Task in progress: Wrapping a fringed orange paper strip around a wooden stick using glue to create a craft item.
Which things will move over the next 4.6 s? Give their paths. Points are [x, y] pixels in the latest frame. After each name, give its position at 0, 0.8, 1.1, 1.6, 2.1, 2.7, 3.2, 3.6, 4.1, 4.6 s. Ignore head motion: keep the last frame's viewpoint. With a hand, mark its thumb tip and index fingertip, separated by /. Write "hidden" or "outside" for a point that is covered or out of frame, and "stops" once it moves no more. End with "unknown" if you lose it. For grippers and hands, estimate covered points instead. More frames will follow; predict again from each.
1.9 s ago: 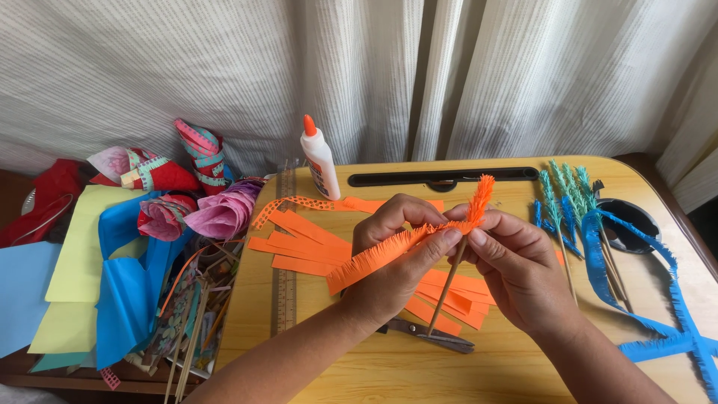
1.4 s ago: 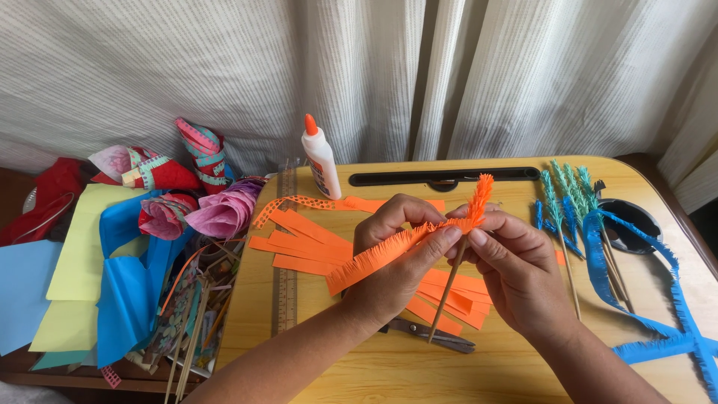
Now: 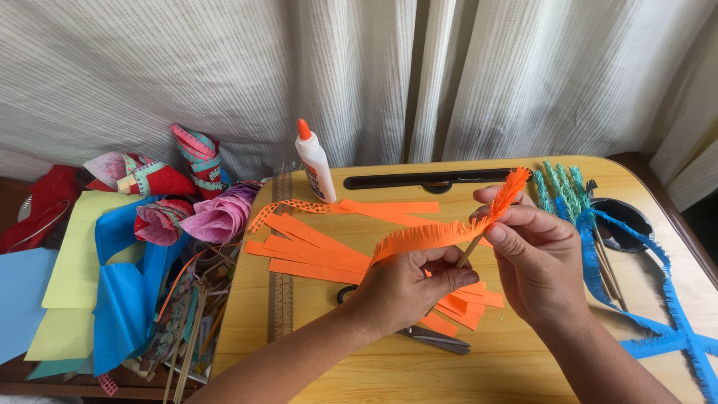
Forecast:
wooden stick wrapped with fringed orange paper: [480, 233] [509, 229] [508, 227] [508, 235] [509, 239] [510, 232] [512, 227] [486, 237] [464, 239] [460, 240]
left hand: [474, 275]/[465, 282] [484, 286]/[489, 280] [479, 277]/[485, 270] [475, 268]/[470, 263] [467, 274]/[471, 273] [481, 279]/[470, 275] [472, 267]/[474, 268] [411, 235]/[397, 222] [458, 249]/[449, 242] [440, 242]/[445, 222]
right hand: [490, 234]/[496, 217] [514, 229]/[510, 217] [514, 232]/[518, 216] [517, 240]/[519, 228] [518, 244]/[523, 232] [514, 239]/[525, 225] [515, 234]/[523, 216] [489, 242]/[492, 233] [463, 249]/[460, 234] [463, 242]/[461, 229]

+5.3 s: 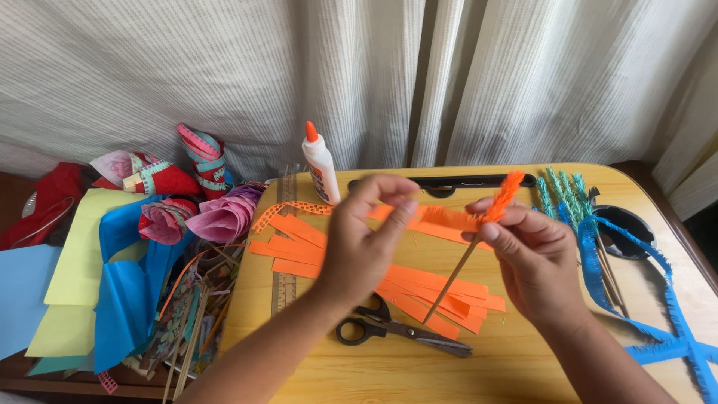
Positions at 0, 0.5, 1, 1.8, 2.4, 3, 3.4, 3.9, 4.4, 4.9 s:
wooden stick wrapped with fringed orange paper: [477, 238] [501, 225] [453, 259] [459, 253] [475, 241] [469, 242] [466, 243] [466, 244] [468, 242] [478, 239]
black-handled scissors: [398, 329] [398, 329] [398, 329] [407, 331] [373, 283] [421, 291] [422, 287] [413, 274] [418, 292] [369, 350]
left hand: [411, 203]/[414, 192] [306, 227]/[306, 230] [399, 227]/[404, 218] [388, 338]/[383, 317] [360, 294]/[352, 300] [398, 310]/[385, 326] [387, 307]/[386, 328] [396, 288]/[388, 301] [394, 313]/[381, 329] [359, 341]/[337, 351]
right hand: [487, 233]/[491, 221] [512, 212]/[507, 208] [461, 251]/[456, 243] [466, 246]/[460, 235] [486, 227]/[485, 222] [478, 241]/[480, 227] [473, 243]/[477, 229] [476, 241]/[475, 232] [480, 237]/[477, 228] [486, 231]/[485, 228]

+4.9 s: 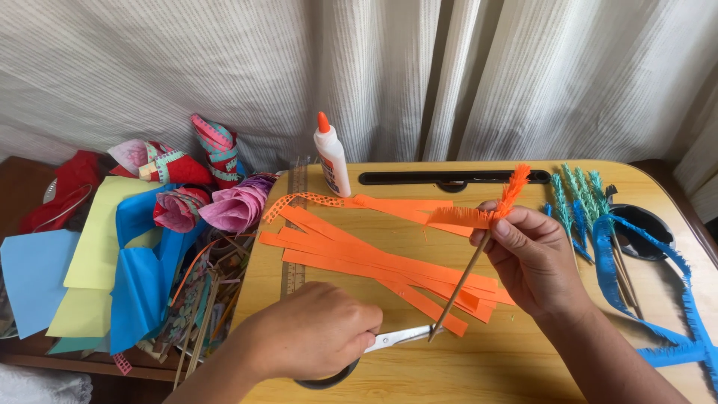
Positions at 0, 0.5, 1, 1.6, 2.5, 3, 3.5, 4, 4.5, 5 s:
wooden stick wrapped with fringed orange paper: [488, 235] [509, 233] [514, 236] [514, 238] [509, 235] [513, 237] [509, 236] stops
black-handled scissors: [376, 341] [386, 335] [428, 341] stops
left hand: [366, 332]/[343, 342] [378, 329]/[366, 333] [473, 310]/[465, 335] [469, 300]/[465, 316] [459, 299]/[450, 308] [467, 314]/[475, 318] [464, 309]/[461, 315] [465, 312]/[458, 314] [467, 310]/[458, 315] [460, 303]/[455, 306]
right hand: [497, 227]/[496, 223] [522, 226]/[516, 210] [525, 228]/[514, 222] [528, 231]/[503, 209] [515, 239]/[516, 233] [523, 230]/[516, 236] [514, 240]/[511, 233] [510, 242]/[513, 226] stops

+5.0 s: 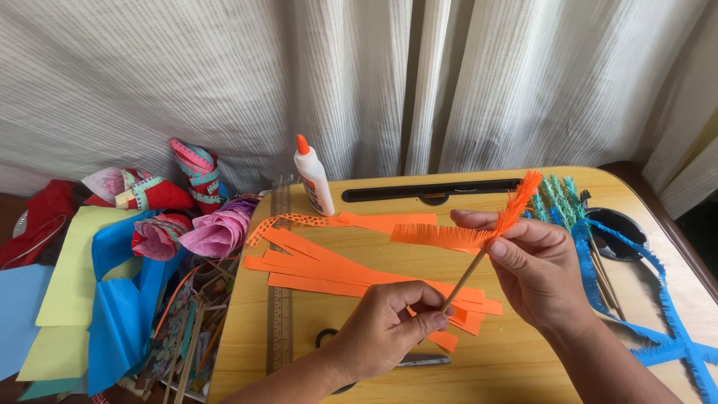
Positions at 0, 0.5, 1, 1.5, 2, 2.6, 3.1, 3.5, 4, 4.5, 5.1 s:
wooden stick wrapped with fringed orange paper: [489, 242] [487, 245] [480, 246] [477, 251] [478, 243] [480, 248] [480, 249] [479, 249] [479, 243] [474, 244] [479, 246]
left hand: [448, 317]/[444, 320] [450, 316]/[443, 318] [445, 312]/[434, 317] [447, 317]/[428, 319] [454, 323]/[431, 317] [450, 310]/[445, 318] [450, 312]/[446, 317] [448, 314]/[442, 316] [450, 313]/[447, 319] [441, 308]/[441, 318] [445, 313]/[441, 320]
right hand: [493, 248]/[492, 233] [488, 250]/[488, 238] [485, 252]/[491, 237] [480, 259]/[482, 247] [484, 249]/[477, 229] [480, 253]/[472, 237] [479, 255]/[465, 239] [478, 256]/[462, 235] [479, 246]/[472, 248] [476, 250]/[455, 219] [478, 254]/[461, 235]

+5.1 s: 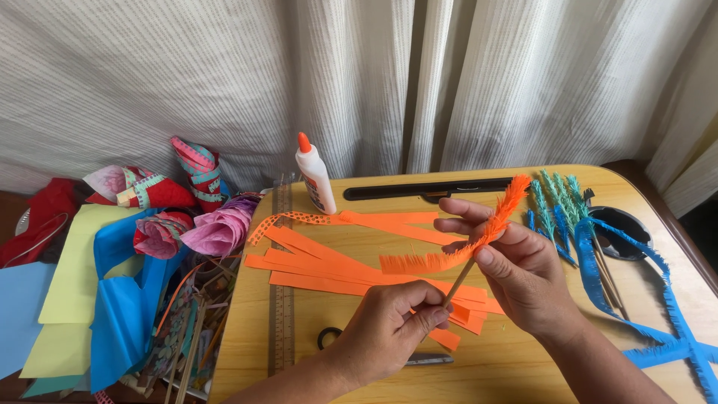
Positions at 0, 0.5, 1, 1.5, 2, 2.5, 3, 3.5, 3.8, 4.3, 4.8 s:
left hand: [447, 311]/[444, 319] [448, 310]/[442, 318] [448, 309]/[449, 320] [450, 313]/[451, 320] [449, 310]/[448, 314] [447, 311]/[448, 310] [448, 309]/[442, 312] [452, 315]/[459, 314] [450, 311]/[453, 313] [449, 310]/[449, 312] [448, 310]/[447, 308]
right hand: [481, 252]/[464, 233] [480, 252]/[458, 224] [489, 248]/[466, 236] [484, 252]/[466, 233] [483, 252]/[462, 225] [485, 250]/[479, 248] [479, 252]/[470, 244] [487, 243]/[469, 234] [481, 248]/[464, 224] [480, 250]/[467, 237] [478, 249]/[472, 235]

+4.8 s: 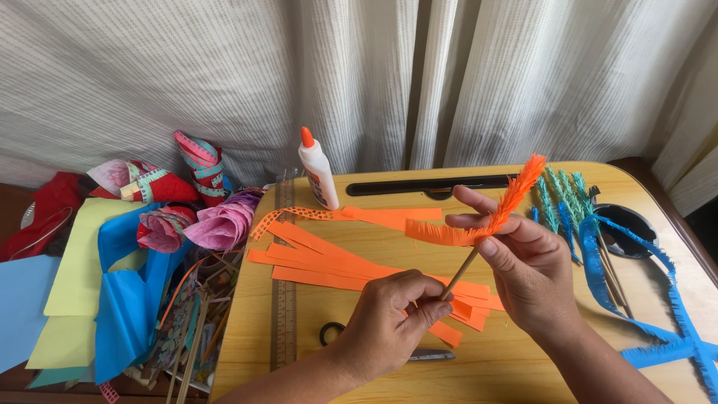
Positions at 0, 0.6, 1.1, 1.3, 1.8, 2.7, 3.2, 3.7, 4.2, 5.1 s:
wooden stick wrapped with fringed orange paper: [489, 232] [494, 230] [494, 230] [493, 230] [494, 232] [498, 228] [504, 231] [504, 230] [504, 231] [498, 230]
left hand: [450, 306]/[450, 304] [454, 311]/[459, 310] [453, 304]/[447, 313] [454, 305]/[447, 311] [453, 308]/[444, 312] [453, 309]/[453, 314] [452, 303]/[447, 306] [451, 305]/[444, 308] [453, 310]/[442, 311] [452, 311]/[434, 314]

